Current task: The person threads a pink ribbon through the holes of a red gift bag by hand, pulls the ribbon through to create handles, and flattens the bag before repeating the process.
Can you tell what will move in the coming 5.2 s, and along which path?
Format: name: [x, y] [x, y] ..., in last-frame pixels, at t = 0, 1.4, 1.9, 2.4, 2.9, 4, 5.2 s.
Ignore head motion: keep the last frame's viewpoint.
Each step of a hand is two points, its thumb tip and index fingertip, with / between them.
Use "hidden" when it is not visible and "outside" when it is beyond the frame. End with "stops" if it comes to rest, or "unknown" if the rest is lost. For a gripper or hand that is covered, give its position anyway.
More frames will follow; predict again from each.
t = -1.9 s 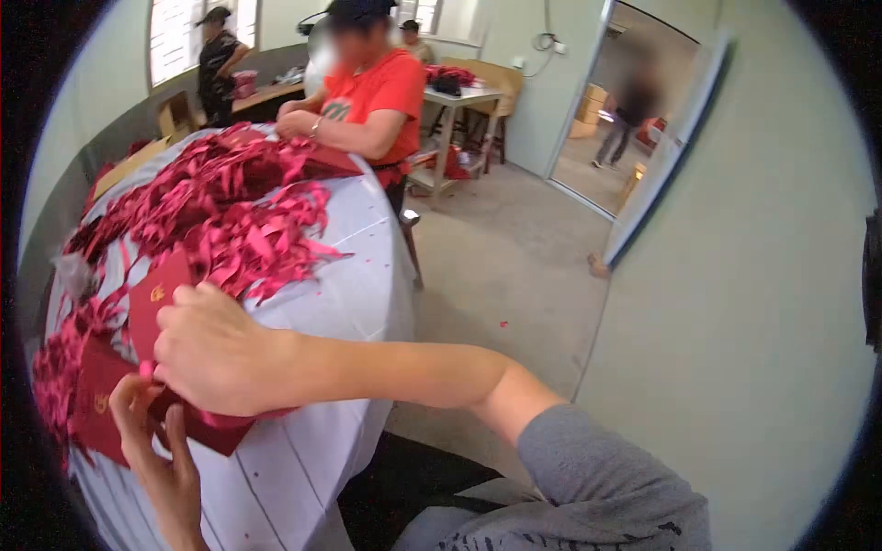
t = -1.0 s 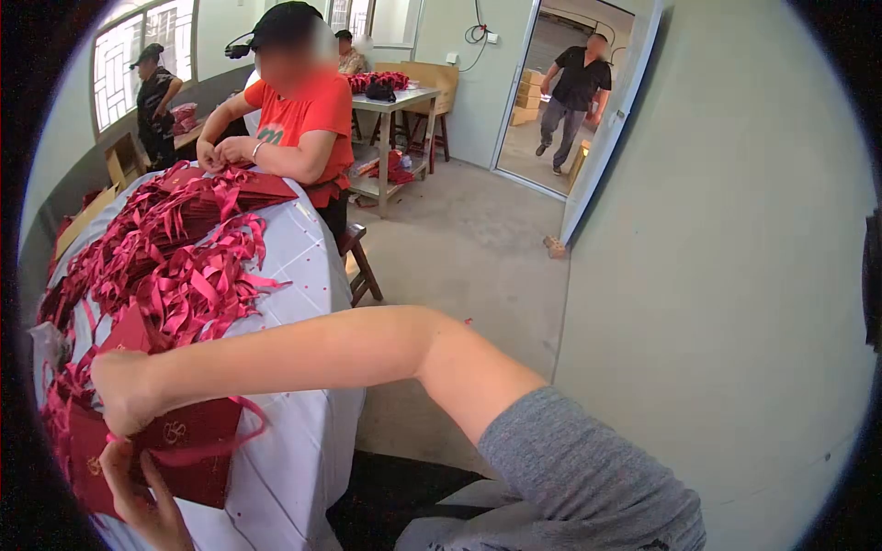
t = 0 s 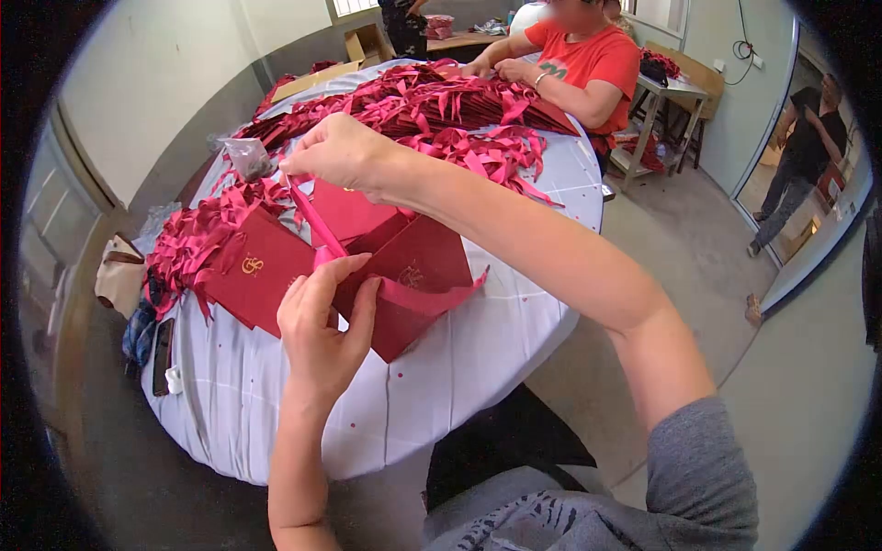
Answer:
red gift bag with gold logo: [404, 282] [436, 285] [447, 290] [428, 283] [429, 290] [408, 306] [424, 311]
pink satin ribbon: [386, 289] [458, 282] [513, 276] [500, 338] [466, 332] [411, 327] [426, 343]
left hand: [369, 284]/[362, 264] [370, 269]/[361, 263] [372, 268]/[366, 259] [389, 257]/[387, 218] [403, 250]/[405, 235] [396, 253]/[405, 237] [409, 261]/[418, 243]
right hand: [281, 169]/[286, 180] [561, 290]/[557, 283] [619, 264]/[596, 257] [523, 287]/[511, 288] [477, 279]/[463, 271] [445, 252]/[452, 247] [447, 266]/[460, 266]

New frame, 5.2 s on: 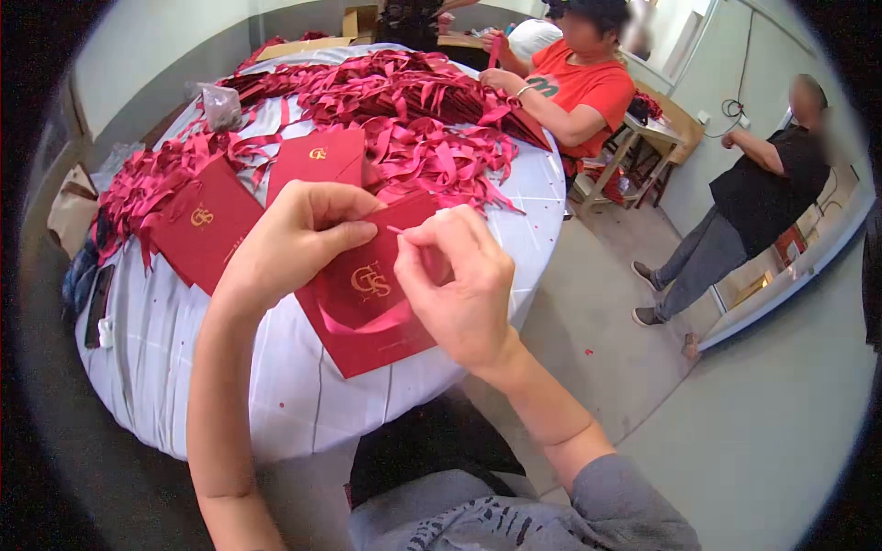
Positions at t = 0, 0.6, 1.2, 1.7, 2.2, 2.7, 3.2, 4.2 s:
red gift bag with gold logo: [375, 289] [379, 286] [374, 291] [388, 286] [397, 281] [416, 276] [409, 275] [417, 275]
pink satin ribbon: [375, 322] [382, 334] [376, 339] [395, 215] [399, 326] [401, 315] [409, 203] [443, 205]
left hand: [370, 233]/[381, 217] [382, 237]/[387, 217] [379, 240]/[388, 213] [375, 248]/[384, 213] [381, 253]/[379, 218] [388, 256]/[389, 234] [391, 252]/[393, 230] [403, 266]/[398, 242]
right hand: [408, 244]/[424, 245] [415, 247]/[429, 245] [406, 245]/[419, 237] [415, 248]/[422, 213] [401, 215]/[405, 209] [402, 229]/[395, 235] [415, 136]/[402, 145] [415, 208]/[410, 211]

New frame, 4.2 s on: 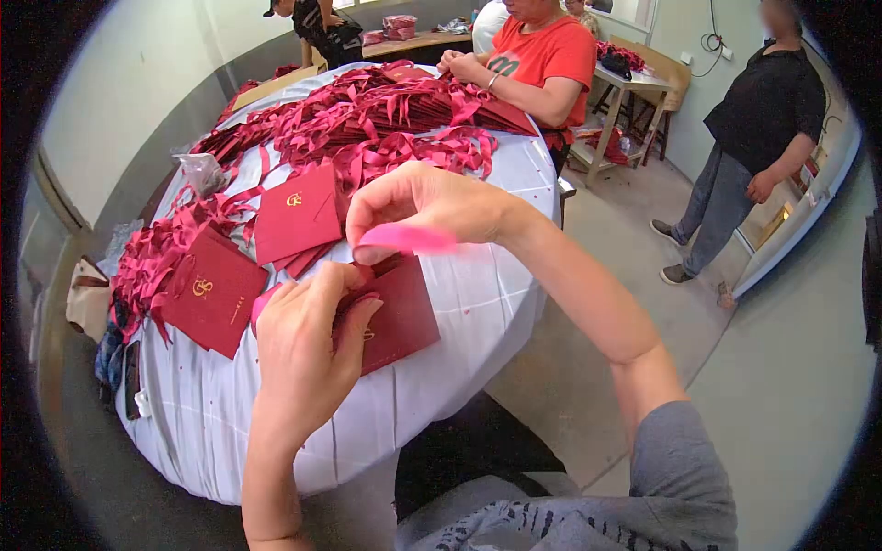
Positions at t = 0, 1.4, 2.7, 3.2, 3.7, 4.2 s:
red gift bag with gold logo: [383, 317] [392, 312] [382, 334] [381, 348] [387, 359] [397, 360]
pink satin ribbon: [393, 241] [365, 223] [348, 298] [339, 310] stops
left hand: [369, 310]/[356, 290] [378, 305]/[360, 299] [275, 349]/[303, 371] [283, 287]/[302, 291] [282, 280]/[300, 292] [284, 293]/[265, 294]
right hand: [363, 252]/[362, 255] [337, 185]/[321, 193] [339, 234]/[340, 255] [333, 270]/[339, 276] [337, 287]/[342, 286] [345, 241]/[370, 231]

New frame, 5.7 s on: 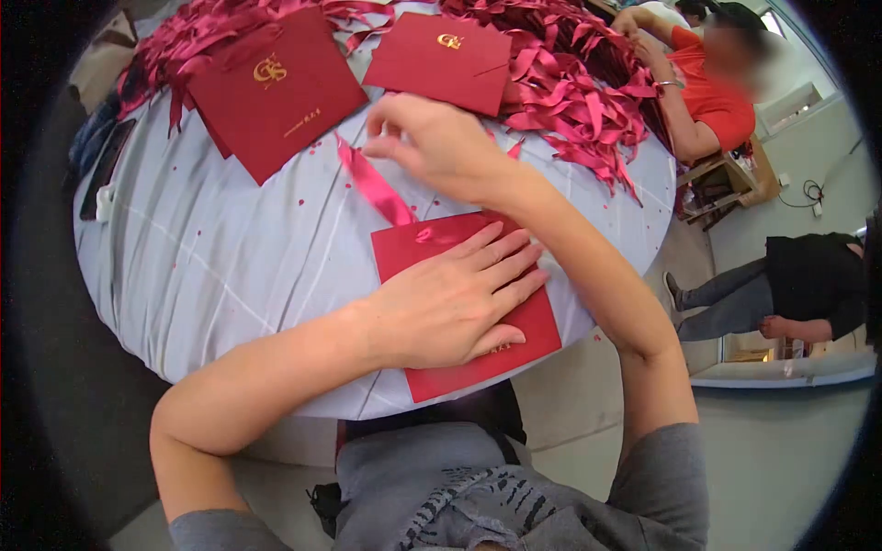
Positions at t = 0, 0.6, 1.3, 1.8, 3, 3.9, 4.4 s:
red gift bag with gold logo: [466, 303] [477, 300] [263, 103] stops
pink satin ribbon: [434, 231] [448, 226] [243, 61] stops
red gift bag with gold logo: [441, 61] [441, 61] [441, 61] [452, 73] [551, 201] [476, 112] [454, 102]
pink satin ribbon: hidden hidden hidden hidden hidden [587, 126] [547, 234]
left hand: [518, 336]/[543, 268] [520, 339]/[558, 278] [498, 318]/[551, 292] [478, 242]/[509, 212] [498, 157]/[549, 126] [413, 75]/[415, 52] [400, 66]/[407, 42]
right hand: [377, 138]/[389, 123] [507, 199]/[507, 215] outside [473, 65]/[508, 69] [617, 208]/[645, 179] [589, 115]/[594, 120] [574, 247]/[578, 226]

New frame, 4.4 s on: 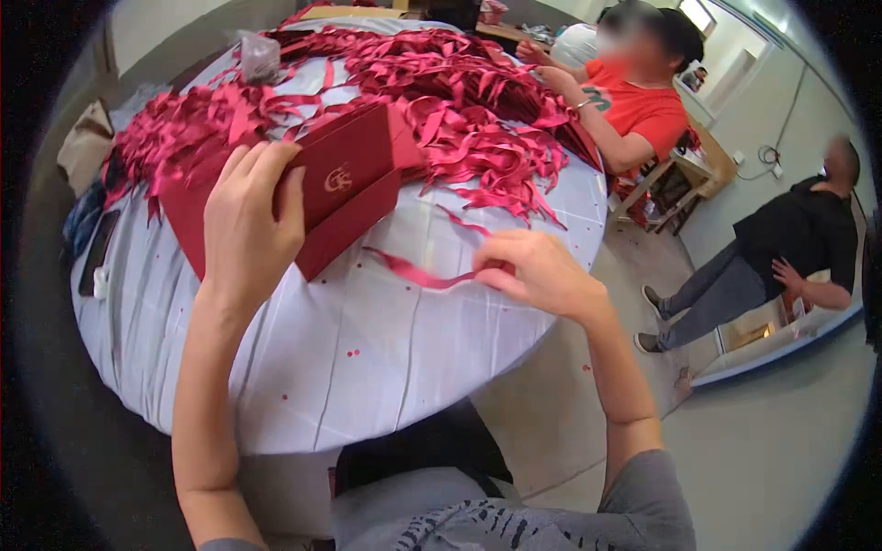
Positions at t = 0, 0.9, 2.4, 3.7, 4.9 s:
red gift bag with gold logo: [342, 186] [375, 244] [416, 249] [446, 258] [470, 251]
pink satin ribbon: [455, 275] [391, 199] [428, 247] [451, 293] [412, 249]
left hand: [293, 170]/[293, 151] [329, 201]/[345, 178] [363, 241]/[392, 208] [393, 255]/[396, 222] [394, 252]/[426, 222]
right hand: [482, 281]/[482, 262] [387, 198]/[396, 197] [401, 228]/[410, 224] [399, 220]/[414, 222] [344, 69]/[338, 87]

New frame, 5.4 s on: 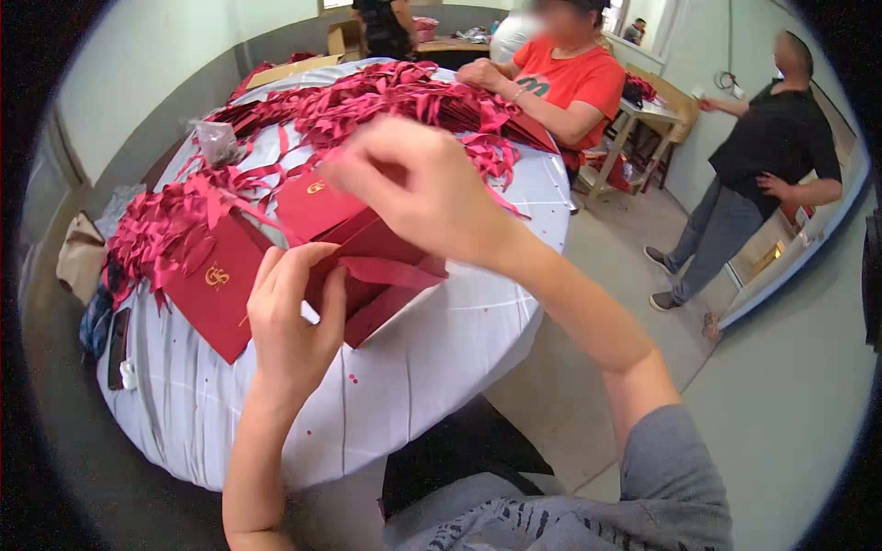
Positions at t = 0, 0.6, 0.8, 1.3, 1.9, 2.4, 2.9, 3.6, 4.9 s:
red gift bag with gold logo: [383, 275] [389, 267] [400, 265] [397, 272] [373, 268] [372, 267] [366, 280] [357, 286] [357, 290]
pink satin ribbon: [356, 267] [382, 280] [388, 276] [397, 277] [423, 289] [454, 265] [389, 288] [373, 296] [362, 301]
left hand: [332, 273]/[332, 252] [346, 277]/[344, 258] [344, 273]/[344, 258] [333, 269]/[330, 251] [305, 275]/[302, 264] [325, 260]/[334, 231] [357, 233]/[359, 214] [353, 238]/[366, 221] [362, 249]/[364, 233]
right hand: [329, 176]/[346, 174] [407, 304]/[407, 291] [419, 297]/[410, 292] [456, 304]/[456, 292] [507, 307]/[504, 296] [543, 265]/[549, 247] [413, 243]/[411, 243] [387, 257]/[396, 265] [387, 255]/[396, 268]

